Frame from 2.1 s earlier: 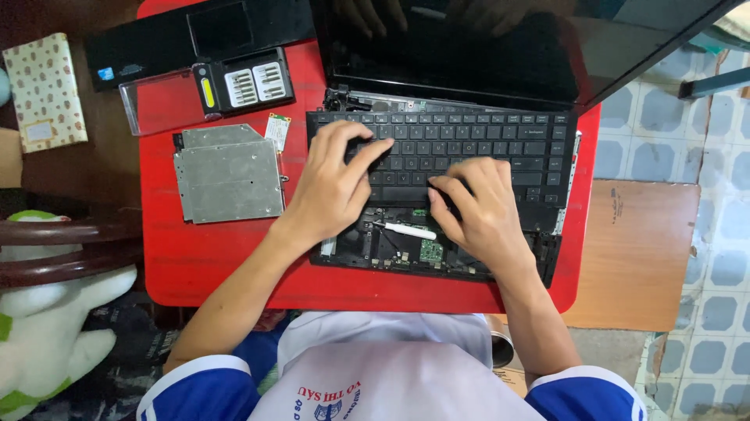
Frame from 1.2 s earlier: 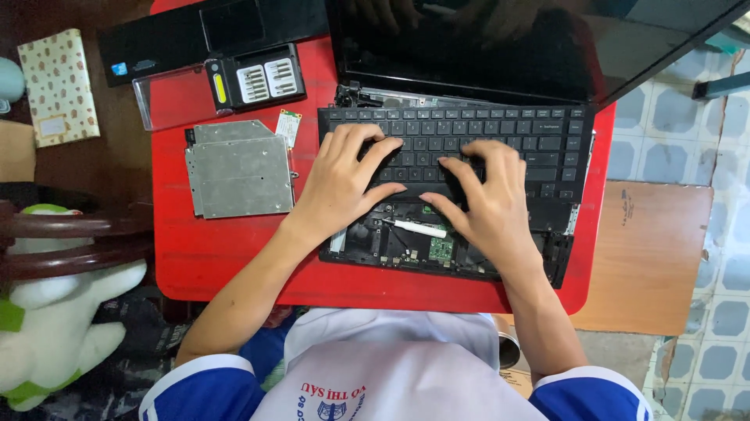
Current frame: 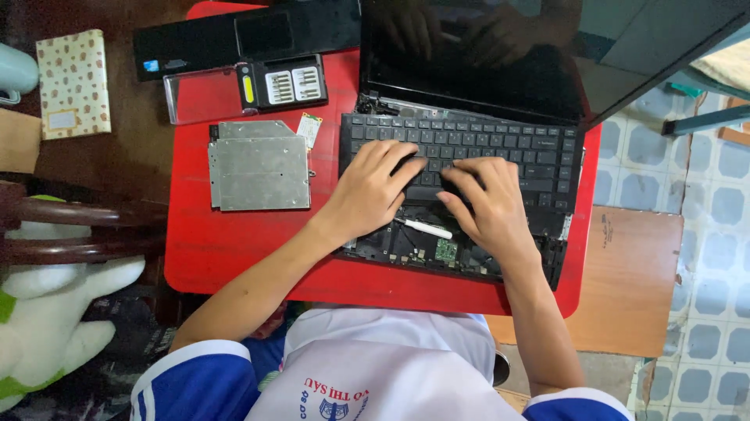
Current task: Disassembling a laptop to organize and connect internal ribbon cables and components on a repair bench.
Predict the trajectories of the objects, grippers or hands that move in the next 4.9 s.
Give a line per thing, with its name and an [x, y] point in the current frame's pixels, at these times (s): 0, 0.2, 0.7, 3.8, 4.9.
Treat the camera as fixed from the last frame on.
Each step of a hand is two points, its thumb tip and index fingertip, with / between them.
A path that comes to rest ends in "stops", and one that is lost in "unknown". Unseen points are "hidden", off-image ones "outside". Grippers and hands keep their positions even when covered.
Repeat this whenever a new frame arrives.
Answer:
small white screwdriver: [425, 228] [425, 228] [425, 228] hidden [547, 93]
left hand: [403, 182]/[426, 157] [416, 184]/[429, 141] [420, 179]/[424, 148] [207, 134]/[181, 143] [381, 137]/[388, 113]
right hand: [440, 191]/[447, 172] [446, 197]/[452, 163] [446, 188]/[461, 148] unknown

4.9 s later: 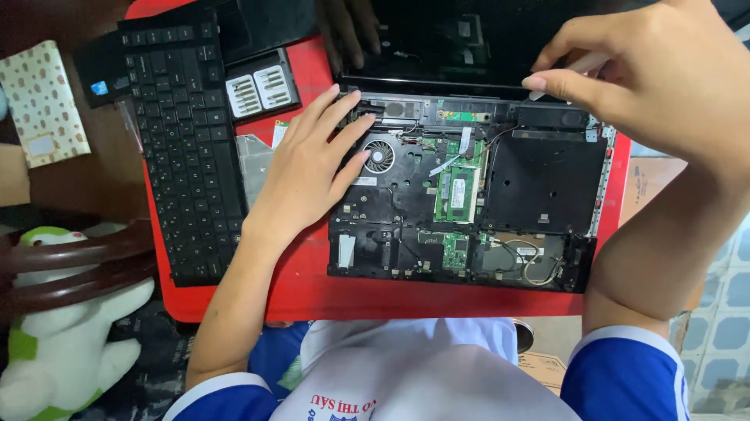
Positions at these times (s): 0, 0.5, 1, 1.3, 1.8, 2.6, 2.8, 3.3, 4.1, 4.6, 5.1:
small white screwdriver: [568, 74] [565, 77] [491, 103] hidden hidden hidden hidden [447, 156] hidden hidden hidden
left hand: [365, 151]/[370, 119] [365, 156]/[369, 117] [367, 168]/[365, 113] [361, 170]/[363, 116] [350, 179]/[344, 99] [346, 180]/[342, 96] [346, 183]/[343, 97] [361, 183]/[338, 96] [352, 187]/[349, 150] [367, 207]/[348, 197] [360, 204]/[360, 194]
right hand: [530, 77]/[547, 74] [525, 80]/[544, 75] [460, 114]/[480, 108] [374, 177]/[401, 171] [354, 191]/[372, 187] [362, 199]/[360, 195] [369, 195]/[356, 193] [423, 156]/[422, 141] [374, 203]/[394, 195] [346, 209]/[376, 190] [366, 196]/[367, 192]

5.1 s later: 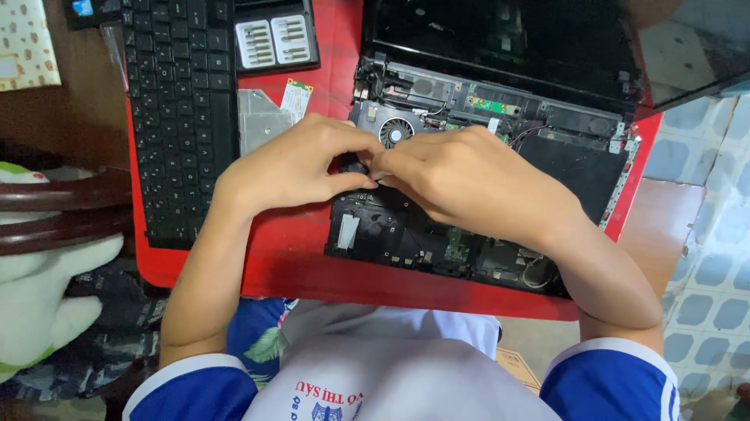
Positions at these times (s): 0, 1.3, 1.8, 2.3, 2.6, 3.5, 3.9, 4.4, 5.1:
left hand: [375, 186]/[377, 175] [377, 181]/[380, 175] [387, 196]/[385, 173] [392, 194]/[380, 175] [384, 188]/[387, 175] [377, 180]/[377, 170] [385, 187]/[381, 169] [385, 189]/[382, 172] [374, 190]/[382, 178]
right hand: [388, 179]/[389, 174] [386, 184]/[406, 175] [376, 188]/[413, 180] [374, 185]/[404, 171] [370, 185]/[391, 157] [379, 174]/[412, 178] [384, 170]/[415, 172] [377, 179]/[419, 181] [345, 212]/[406, 188]

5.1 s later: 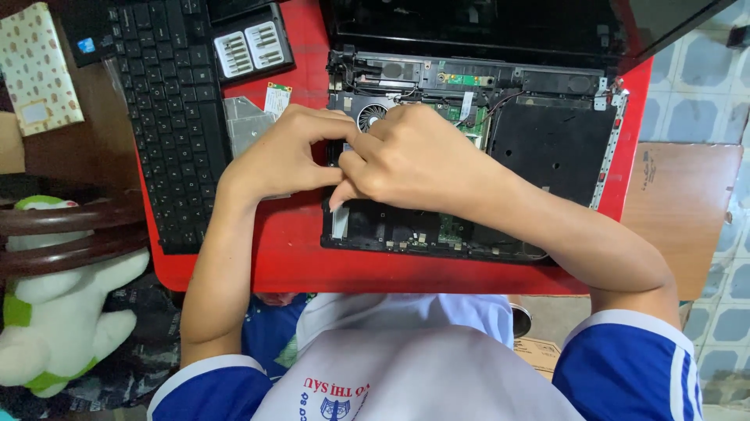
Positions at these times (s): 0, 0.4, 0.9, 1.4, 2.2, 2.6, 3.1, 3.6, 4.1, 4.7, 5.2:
left hand: [354, 177]/[360, 164] [361, 176]/[367, 166] [361, 171]/[371, 163] [360, 175]/[368, 164] [377, 191]/[368, 154] [369, 188]/[359, 175] [359, 177]/[370, 171] [363, 185]/[361, 164] [358, 183]/[364, 175] [360, 182]/[364, 171] [343, 169]/[371, 167]
right hand: [324, 198]/[381, 170] [378, 165]/[380, 180] [376, 149]/[382, 168] [377, 162]/[384, 174] [357, 164]/[380, 161] [340, 182]/[370, 170] [373, 164]/[374, 185] [348, 171]/[383, 168] [359, 184]/[371, 204] [376, 170]/[381, 188] [361, 167]/[361, 184]

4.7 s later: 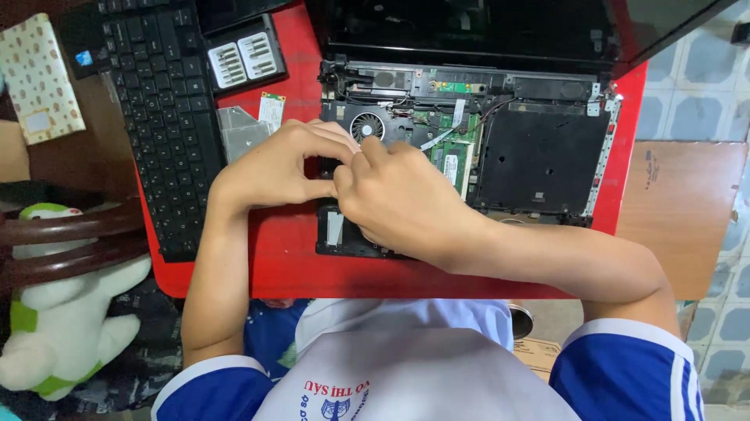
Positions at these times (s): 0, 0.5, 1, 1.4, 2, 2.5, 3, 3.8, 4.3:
left hand: [351, 189]/[355, 178] [334, 176]/[362, 175] [334, 176]/[361, 179] [350, 200]/[358, 175] [345, 179]/[356, 179] [361, 193]/[360, 182] [339, 172]/[357, 179] [350, 188]/[365, 171] [352, 187]/[351, 175]
right hand: [367, 177]/[372, 195] [350, 176]/[350, 192] [355, 166]/[362, 193] [326, 183]/[371, 185] [357, 170]/[361, 189] [353, 177]/[369, 175] [355, 173]/[354, 189] [358, 176]/[361, 192] [345, 180]/[345, 180]

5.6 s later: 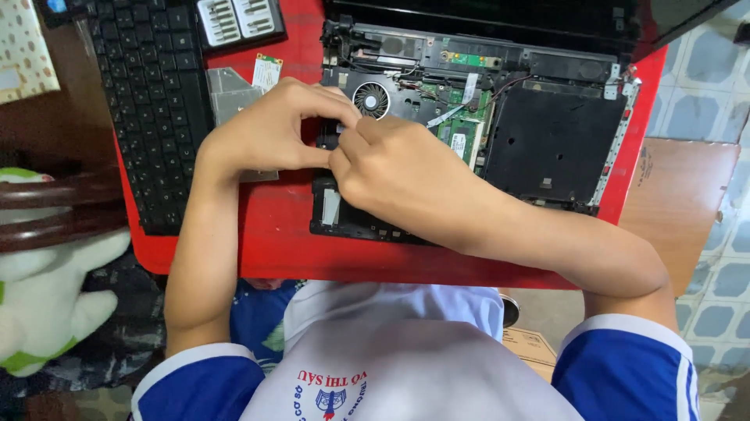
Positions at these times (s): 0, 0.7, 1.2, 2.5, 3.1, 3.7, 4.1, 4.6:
left hand: [340, 153]/[361, 141] [344, 155]/[365, 130] [340, 175]/[369, 128] [341, 154]/[373, 131] [345, 159]/[374, 131] [340, 159]/[372, 131] [332, 166]/[358, 149] [349, 172]/[356, 143]
right hand: [372, 150]/[370, 173] [370, 150]/[362, 160] [368, 163]/[363, 165] [399, 177]/[370, 172] [386, 176]/[369, 174] [384, 173]/[370, 174] [349, 160]/[366, 170] [365, 164]/[369, 152]

